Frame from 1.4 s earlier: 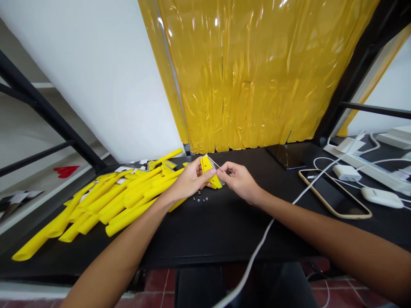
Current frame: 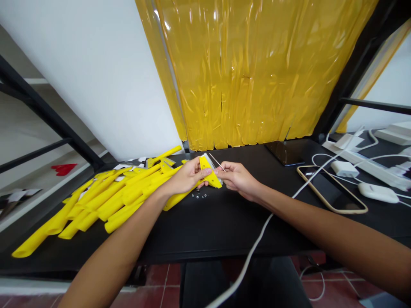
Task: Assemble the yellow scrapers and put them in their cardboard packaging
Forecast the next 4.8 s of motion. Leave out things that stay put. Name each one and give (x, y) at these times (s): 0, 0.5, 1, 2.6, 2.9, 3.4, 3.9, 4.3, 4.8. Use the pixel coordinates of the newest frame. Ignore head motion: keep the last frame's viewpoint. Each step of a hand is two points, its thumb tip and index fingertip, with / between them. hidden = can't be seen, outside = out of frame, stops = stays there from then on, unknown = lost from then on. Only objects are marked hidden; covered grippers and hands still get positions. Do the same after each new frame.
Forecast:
yellow scraper with metal blade: (200, 177) (197, 176) (188, 175) (197, 171) (194, 168) (189, 167) (191, 166) (193, 167) (194, 168)
small screwdriver with dark red handle: (221, 167) (220, 166) (209, 190) hidden (234, 145) (226, 154) (224, 155) (222, 160) (222, 160)
left hand: (215, 170)/(212, 170) (216, 168)/(210, 171) (206, 163)/(201, 167) (212, 172)/(216, 167) (212, 179)/(222, 179) (202, 172)/(212, 170) (203, 173)/(212, 167) (206, 175)/(213, 171) (208, 174)/(214, 172)
right hand: (212, 172)/(220, 174) (209, 177)/(214, 172) (205, 198)/(201, 195) unknown

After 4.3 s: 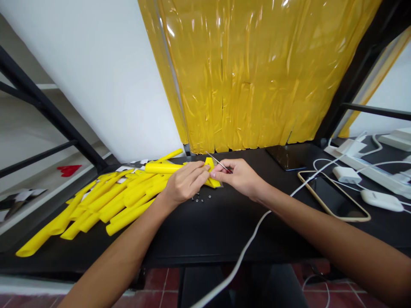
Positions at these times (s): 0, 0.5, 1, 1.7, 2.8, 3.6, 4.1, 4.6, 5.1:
yellow scraper with metal blade: (193, 171) (194, 172) (196, 173) (202, 178) (188, 181) (200, 189) (202, 187) (201, 185) (202, 183)
small screwdriver with dark red handle: (222, 165) (222, 165) (225, 163) (219, 163) (210, 189) (222, 163) (221, 166) (224, 162) (220, 167)
left hand: (205, 179)/(213, 176) (207, 179)/(214, 177) (207, 177)/(213, 178) (216, 177)/(205, 173) (204, 174)/(190, 170) (219, 179)/(208, 177) (220, 180)/(209, 179) (219, 179)/(207, 179) (218, 179)/(211, 181)
right hand: (207, 176)/(214, 178) (209, 174)/(215, 177) (211, 175)/(213, 171) (210, 170)/(210, 171) (210, 195)/(209, 197) (210, 172)/(214, 164) (209, 173)/(214, 171) (211, 172)/(215, 165) (208, 174)/(214, 172)

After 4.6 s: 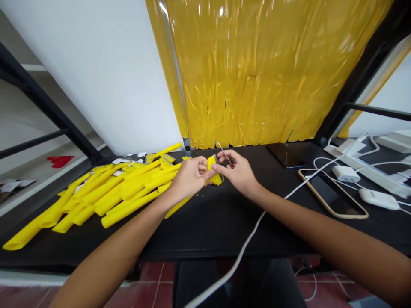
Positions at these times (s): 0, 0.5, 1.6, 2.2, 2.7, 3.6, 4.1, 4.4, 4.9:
yellow scraper with metal blade: (202, 179) (203, 177) (200, 179) (200, 179) (207, 173) (206, 170) (185, 165) (185, 165) (188, 158)
small screwdriver with dark red handle: (226, 157) (223, 162) (220, 163) (228, 157) (229, 154) (232, 157) (216, 156) stops
left hand: (221, 173)/(209, 173) (220, 173)/(213, 176) (213, 168)/(205, 175) (215, 166)/(204, 168) (213, 164)/(212, 163) (205, 169)/(214, 157) (201, 149)/(198, 161) (202, 150)/(199, 162) (201, 154)/(199, 158)
right hand: (213, 166)/(217, 160) (211, 168)/(216, 166) (211, 169)/(207, 167) (214, 166)/(214, 152) (215, 165)/(218, 155) (220, 152)/(222, 157) (222, 164)/(209, 152) (222, 164)/(209, 156) (220, 156)/(220, 164)

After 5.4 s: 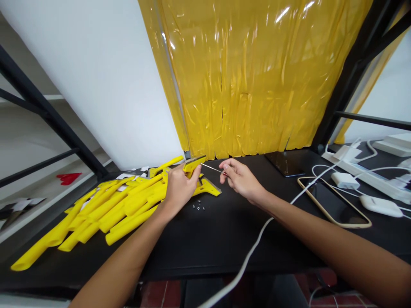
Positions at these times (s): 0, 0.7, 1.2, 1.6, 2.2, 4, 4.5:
yellow scraper with metal blade: (188, 171) (186, 170) (185, 170) (186, 170) (185, 172) (187, 174) (183, 183)
small screwdriver with dark red handle: (218, 171) (216, 171) (215, 171) (215, 172) (216, 169) (205, 202) (205, 199)
left hand: (200, 167)/(198, 172) (198, 166)/(196, 171) (196, 165)/(194, 172) (197, 165)/(196, 172) (196, 163)/(194, 157) (192, 162)/(192, 165) (197, 168)/(191, 176)
right hand: (222, 165)/(221, 168) (215, 174)/(217, 173) (219, 169)/(217, 180) (219, 170)/(218, 183) (214, 174)/(218, 175) (203, 208)/(200, 203) (203, 203)/(200, 204)

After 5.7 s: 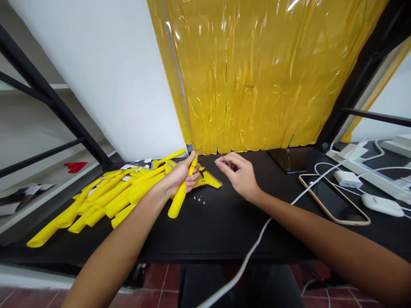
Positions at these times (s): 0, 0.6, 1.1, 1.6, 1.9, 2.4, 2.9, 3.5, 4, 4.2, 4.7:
yellow scraper with metal blade: (185, 182) (194, 197) (197, 194) (196, 184) (189, 180) (186, 177) (198, 185) (200, 184) (198, 181) (197, 183) (205, 172)
small screwdriver with dark red handle: (228, 164) (214, 186) (215, 190) (220, 185) (220, 184) (205, 199) (220, 166) (225, 163) (221, 165) (220, 166) (226, 163)
left hand: (203, 160)/(196, 171) (215, 181)/(208, 187) (218, 175)/(211, 189) (213, 170)/(212, 174) (201, 160)/(202, 162) (202, 159)/(199, 165) (216, 163)/(214, 176) (219, 171)/(214, 179) (217, 174)/(210, 179) (217, 176)/(212, 177) (216, 173)/(207, 155)
right hand: (218, 165)/(216, 164) (213, 176)/(207, 178) (215, 181)/(207, 179) (226, 172)/(216, 173) (216, 179)/(211, 174) (206, 202)/(206, 202) (213, 173)/(213, 174) (214, 169)/(218, 169) (215, 170)/(214, 175) (214, 172)/(215, 178) (217, 168)/(220, 173)

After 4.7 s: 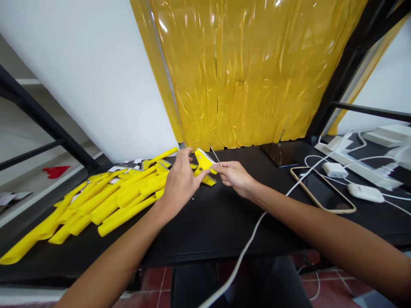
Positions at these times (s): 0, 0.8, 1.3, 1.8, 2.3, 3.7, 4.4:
yellow scraper with metal blade: (197, 170) (189, 172) (184, 172) (185, 171) (184, 171) (181, 171) (180, 168)
small screwdriver with dark red handle: (218, 160) (213, 154) (210, 159) (210, 160) (211, 162) (212, 158) (209, 160)
left hand: (208, 171)/(199, 153) (200, 164)/(195, 167) (195, 157)/(186, 159) (194, 156)/(187, 159) (194, 157)/(186, 160) (190, 155)/(182, 158) (190, 155)/(184, 160)
right hand: (210, 166)/(212, 171) (216, 153)/(207, 162) (215, 165)/(205, 160) (215, 165)/(204, 161) (213, 166)/(206, 171) (215, 159)/(214, 159) (211, 161)/(214, 165)

